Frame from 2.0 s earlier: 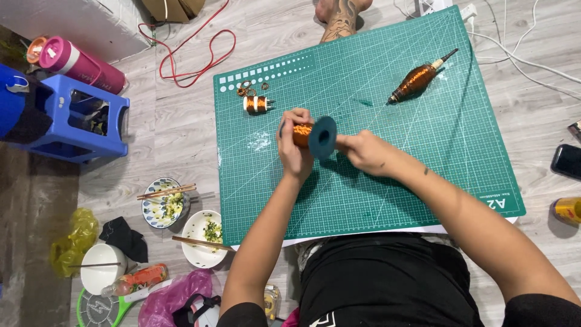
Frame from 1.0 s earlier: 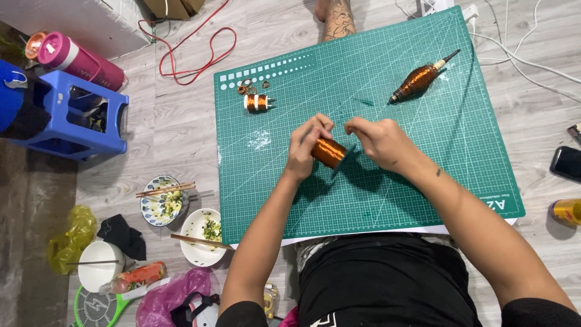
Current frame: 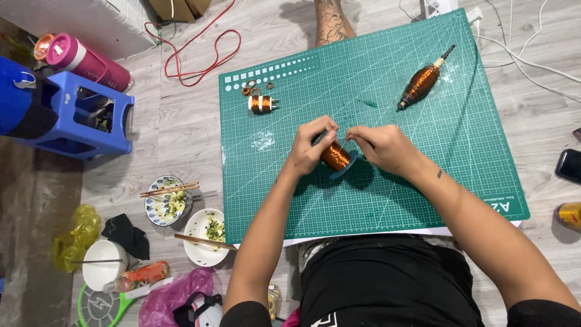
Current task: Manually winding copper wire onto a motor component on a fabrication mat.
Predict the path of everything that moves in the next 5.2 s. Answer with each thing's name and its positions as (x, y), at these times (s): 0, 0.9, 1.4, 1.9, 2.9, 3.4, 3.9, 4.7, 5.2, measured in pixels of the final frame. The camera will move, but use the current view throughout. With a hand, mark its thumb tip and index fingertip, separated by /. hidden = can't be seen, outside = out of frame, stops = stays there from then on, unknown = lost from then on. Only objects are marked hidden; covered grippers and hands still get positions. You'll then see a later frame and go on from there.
copper wire spool with teal flanges: (334, 154) (330, 142) (319, 137) (326, 134) (324, 132) (336, 144) (319, 127) (318, 125) (315, 124)
left hand: (337, 133)/(336, 144) (331, 121)/(327, 134) (301, 112)/(311, 125) (315, 111)/(318, 123) (315, 110)/(312, 125) (341, 146)/(336, 132) (317, 115)/(314, 119) (310, 111)/(309, 122) (309, 110)/(307, 121)
right hand: (354, 133)/(346, 135) (346, 145)/(338, 145) (341, 156)/(341, 157) (342, 157)/(339, 162) (346, 143)/(338, 147) (356, 121)/(349, 124) (344, 147)/(347, 153) (384, 170)/(363, 156) unknown

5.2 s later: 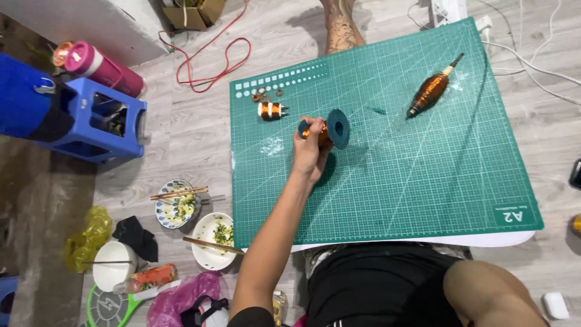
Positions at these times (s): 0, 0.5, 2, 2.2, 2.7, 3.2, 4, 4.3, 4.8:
copper wire spool with teal flanges: (325, 131) (325, 132) (338, 136) (339, 149) (330, 151) (334, 142) (319, 140) (331, 141) (325, 156)
left hand: (320, 117)/(318, 127) (320, 117)/(319, 128) (340, 126)/(328, 131) (340, 129)/(329, 140) (308, 124)/(331, 135) (321, 119)/(324, 132) (299, 120)/(316, 128) (318, 119)/(322, 134) (318, 128)/(326, 141)

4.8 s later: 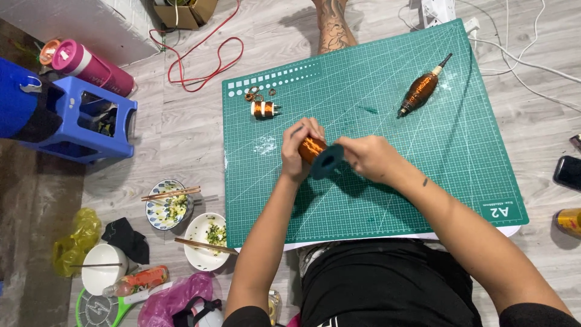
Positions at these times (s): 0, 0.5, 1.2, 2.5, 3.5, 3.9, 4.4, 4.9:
copper wire spool with teal flanges: (317, 153) (324, 139) (308, 134) (319, 156) (317, 146) (323, 140) (312, 145) (328, 154)
left hand: (309, 126)/(317, 139) (310, 118)/(315, 131) (291, 115)/(303, 127) (316, 128)/(319, 141) (307, 120)/(314, 133) (309, 116)/(314, 131) (304, 119)/(309, 132) (322, 125)/(325, 139)
right hand: (345, 148)/(340, 149) (334, 163)/(334, 167) (329, 172)/(323, 172) (343, 144)/(335, 146) (346, 158)/(341, 159) (338, 167)/(327, 168) (344, 161)/(339, 158) (347, 139)/(342, 141)

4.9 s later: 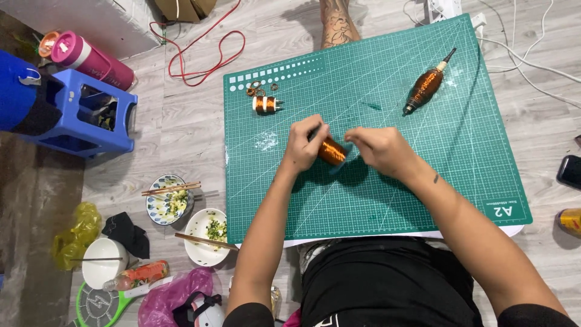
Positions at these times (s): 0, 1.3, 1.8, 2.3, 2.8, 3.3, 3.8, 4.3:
copper wire spool with teal flanges: (331, 152) (314, 132) (332, 154) (319, 133) (333, 147) (315, 138) (324, 134) (334, 159)
left hand: (326, 123)/(329, 136) (298, 112)/(308, 124) (329, 128)/(331, 141) (305, 111)/(315, 124) (326, 124)/(334, 134) (292, 115)/(317, 121) (306, 116)/(318, 124) (332, 134)/(338, 146)
right hand: (351, 137)/(346, 139) (331, 165)/(330, 165) (353, 134)/(346, 138) (333, 169)/(332, 172) (355, 126)/(346, 128) (342, 153)/(337, 154) (339, 155)/(334, 159) (355, 132)/(349, 135)

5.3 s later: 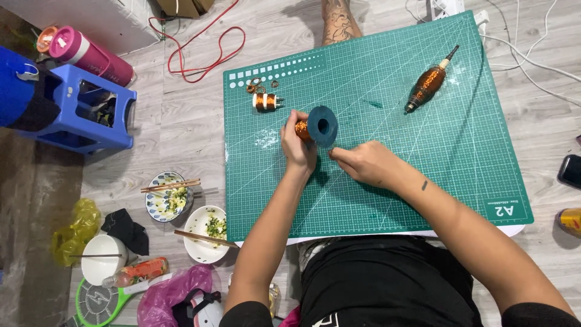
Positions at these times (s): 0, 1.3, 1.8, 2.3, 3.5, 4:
copper wire spool with teal flanges: (313, 128) (326, 153) (320, 129) (339, 157) (341, 149) (336, 136)
left hand: (289, 111)/(305, 120) (311, 123)/(326, 139) (300, 112)/(313, 120) (325, 131)/(339, 144) (346, 132)/(335, 139) (313, 112)/(329, 123)
right hand: (341, 156)/(330, 153) (348, 140)/(342, 144) (336, 164)/(333, 166) (359, 127)/(351, 130) (351, 146)/(353, 145) (354, 133)/(355, 140)

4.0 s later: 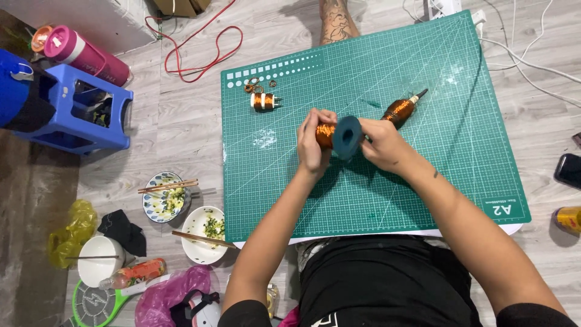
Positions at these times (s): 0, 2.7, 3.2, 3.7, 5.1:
copper wire spool with teal flanges: (335, 136) (349, 123) (341, 133) (345, 133) (335, 132)
right hand: (353, 133)/(354, 140) (346, 124)/(354, 138) (336, 142)/(346, 148) (338, 139)/(348, 148) (332, 144)/(334, 137)

